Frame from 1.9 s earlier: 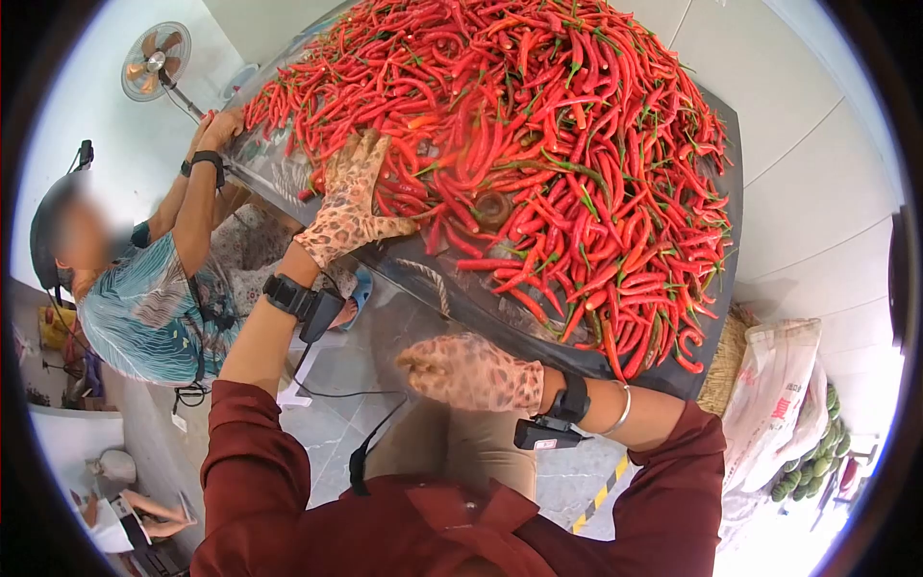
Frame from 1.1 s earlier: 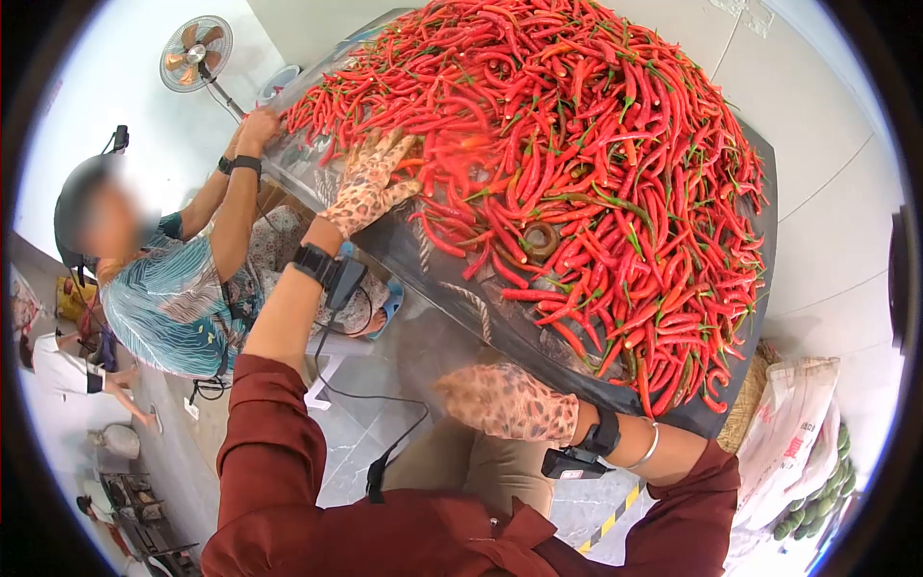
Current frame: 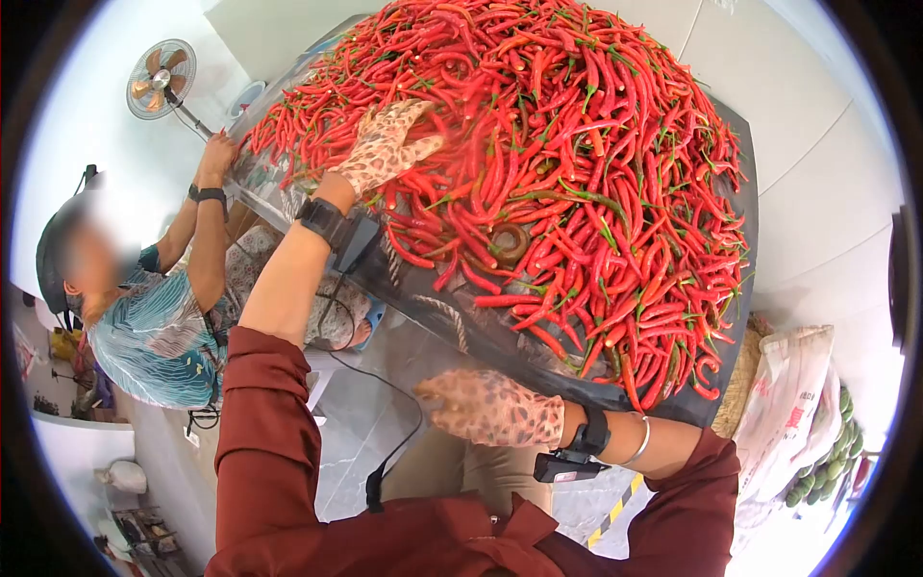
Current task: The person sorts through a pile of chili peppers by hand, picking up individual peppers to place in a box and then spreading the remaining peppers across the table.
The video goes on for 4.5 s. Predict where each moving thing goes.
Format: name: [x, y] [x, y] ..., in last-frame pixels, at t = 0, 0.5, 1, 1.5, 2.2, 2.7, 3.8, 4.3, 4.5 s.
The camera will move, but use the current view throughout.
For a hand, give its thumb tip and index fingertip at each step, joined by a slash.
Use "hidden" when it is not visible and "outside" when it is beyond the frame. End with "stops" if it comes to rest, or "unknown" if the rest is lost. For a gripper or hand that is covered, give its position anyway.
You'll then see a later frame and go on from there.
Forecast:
pile of red chili peppers: [534, 159] [529, 148] [531, 158] [538, 152] [541, 161] [543, 181] [537, 169] stops
left hand: [439, 145]/[424, 101] [429, 157]/[423, 116] [398, 141]/[389, 113] [489, 154]/[485, 105] [488, 197]/[483, 157] [431, 210]/[418, 138] [384, 228]/[348, 175] [438, 210]/[424, 190] [467, 212]/[445, 199]
right hand: [443, 418]/[415, 403] [450, 425]/[423, 406] [451, 428]/[423, 410] [452, 433]/[424, 416] [447, 425]/[428, 420] [446, 424]/[444, 421] [445, 423]/[429, 413] [448, 424]/[434, 420] [450, 426]/[442, 419]

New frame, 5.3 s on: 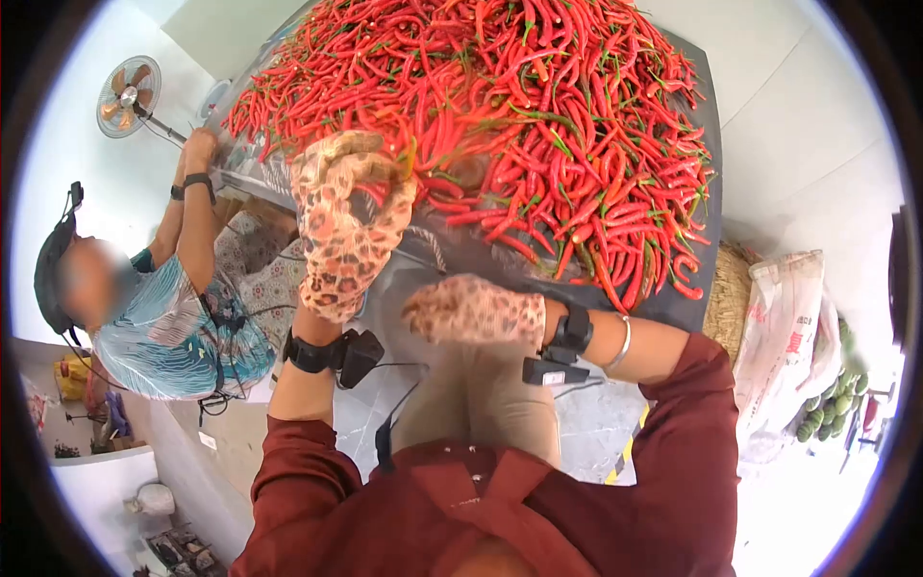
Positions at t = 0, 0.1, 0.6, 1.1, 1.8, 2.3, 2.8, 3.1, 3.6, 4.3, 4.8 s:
yellowish-red chili pepper: [408, 157] [403, 198] [544, 393] [691, 375] hidden hidden hidden hidden hidden hidden hidden
pile of red chili peppers: [498, 101] [498, 101] [498, 101] [498, 101] [498, 101] [485, 86] [473, 89] [477, 92] [505, 94] [504, 104] [504, 104]
left hand: [391, 195]/[383, 181] [397, 230]/[387, 211] [544, 401]/[546, 380] [538, 373]/[553, 353] [467, 248]/[470, 215] [475, 176]/[448, 119] [468, 177]/[455, 124] stops
right hand: [428, 328]/[404, 325] [423, 306]/[402, 317] [570, 409]/[546, 391] [688, 398]/[705, 393] [646, 311]/[638, 287] [538, 63]/[538, 18] [559, 33]/outside [596, 65]/[607, 31] [673, 95]/[674, 64] [700, 321]/[709, 298] [702, 320]/[711, 296]

